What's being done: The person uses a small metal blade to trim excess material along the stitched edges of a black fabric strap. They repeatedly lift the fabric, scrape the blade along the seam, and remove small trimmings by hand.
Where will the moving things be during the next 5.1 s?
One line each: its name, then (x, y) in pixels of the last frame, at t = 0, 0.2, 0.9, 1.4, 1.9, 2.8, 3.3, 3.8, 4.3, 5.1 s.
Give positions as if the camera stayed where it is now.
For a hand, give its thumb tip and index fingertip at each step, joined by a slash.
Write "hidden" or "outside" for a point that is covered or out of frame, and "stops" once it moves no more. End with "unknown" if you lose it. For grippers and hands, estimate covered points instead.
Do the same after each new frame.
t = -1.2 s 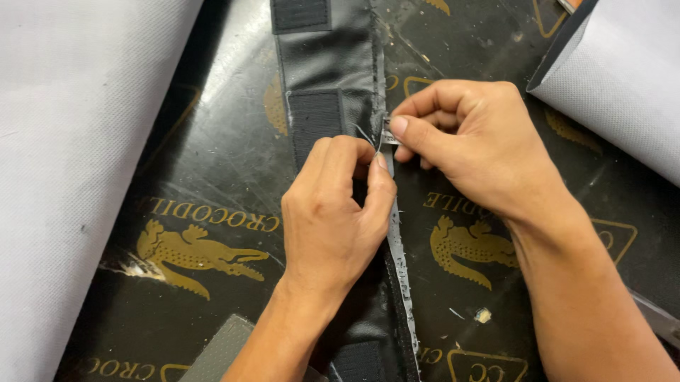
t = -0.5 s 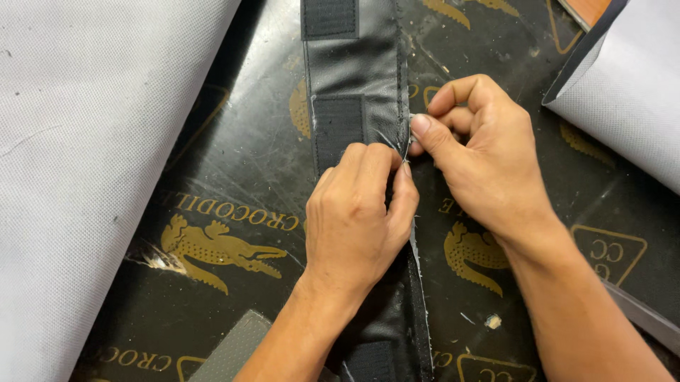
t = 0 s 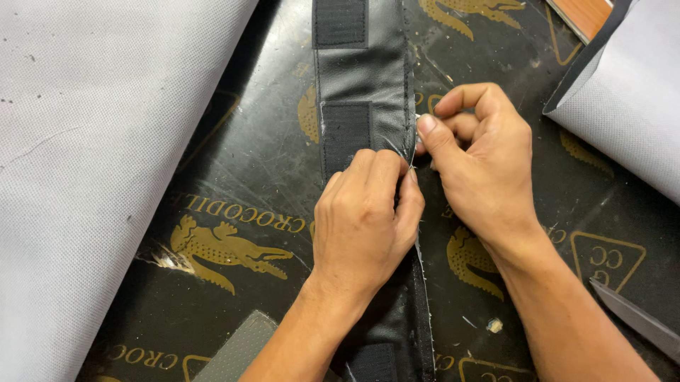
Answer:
black fabric strap with velcro patches: (370, 134) (369, 134) (369, 135) (367, 136) (371, 134) (359, 137) (357, 190) (353, 187) (362, 181) (350, 168)
small metal razor blade: (419, 123) (418, 118) (420, 88) (413, 41) (414, 38) (412, 34) (415, 15) (390, 45) (417, 19) outside
right hand: (423, 118)/(440, 108) (421, 110)/(437, 102) (422, 77)/(435, 69) (415, 39)/(427, 30) (420, 32)/(434, 20) (427, 32)/outside (417, 26)/(425, 26) (399, 42)/(401, 39) (420, 26)/(423, 29) outside/(433, 7)

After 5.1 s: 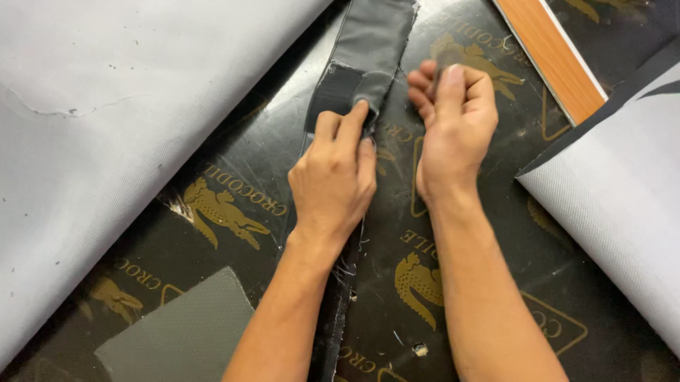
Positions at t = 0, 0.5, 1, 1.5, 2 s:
black fabric strap with velcro patches: (340, 180) (346, 183) (345, 190) (344, 185) (344, 221)
small metal razor blade: (448, 64) (405, 83) (435, 69) (417, 78) (399, 135)
left hand: (366, 136)/(361, 100) (355, 132)/(352, 101) (375, 143)/(376, 111) (376, 137)/(370, 123) (372, 153)/(373, 128)
right hand: (453, 68)/(439, 73) (421, 78)/(406, 87) (445, 71)/(433, 70) (415, 80)/(419, 81) (410, 129)/(416, 138)

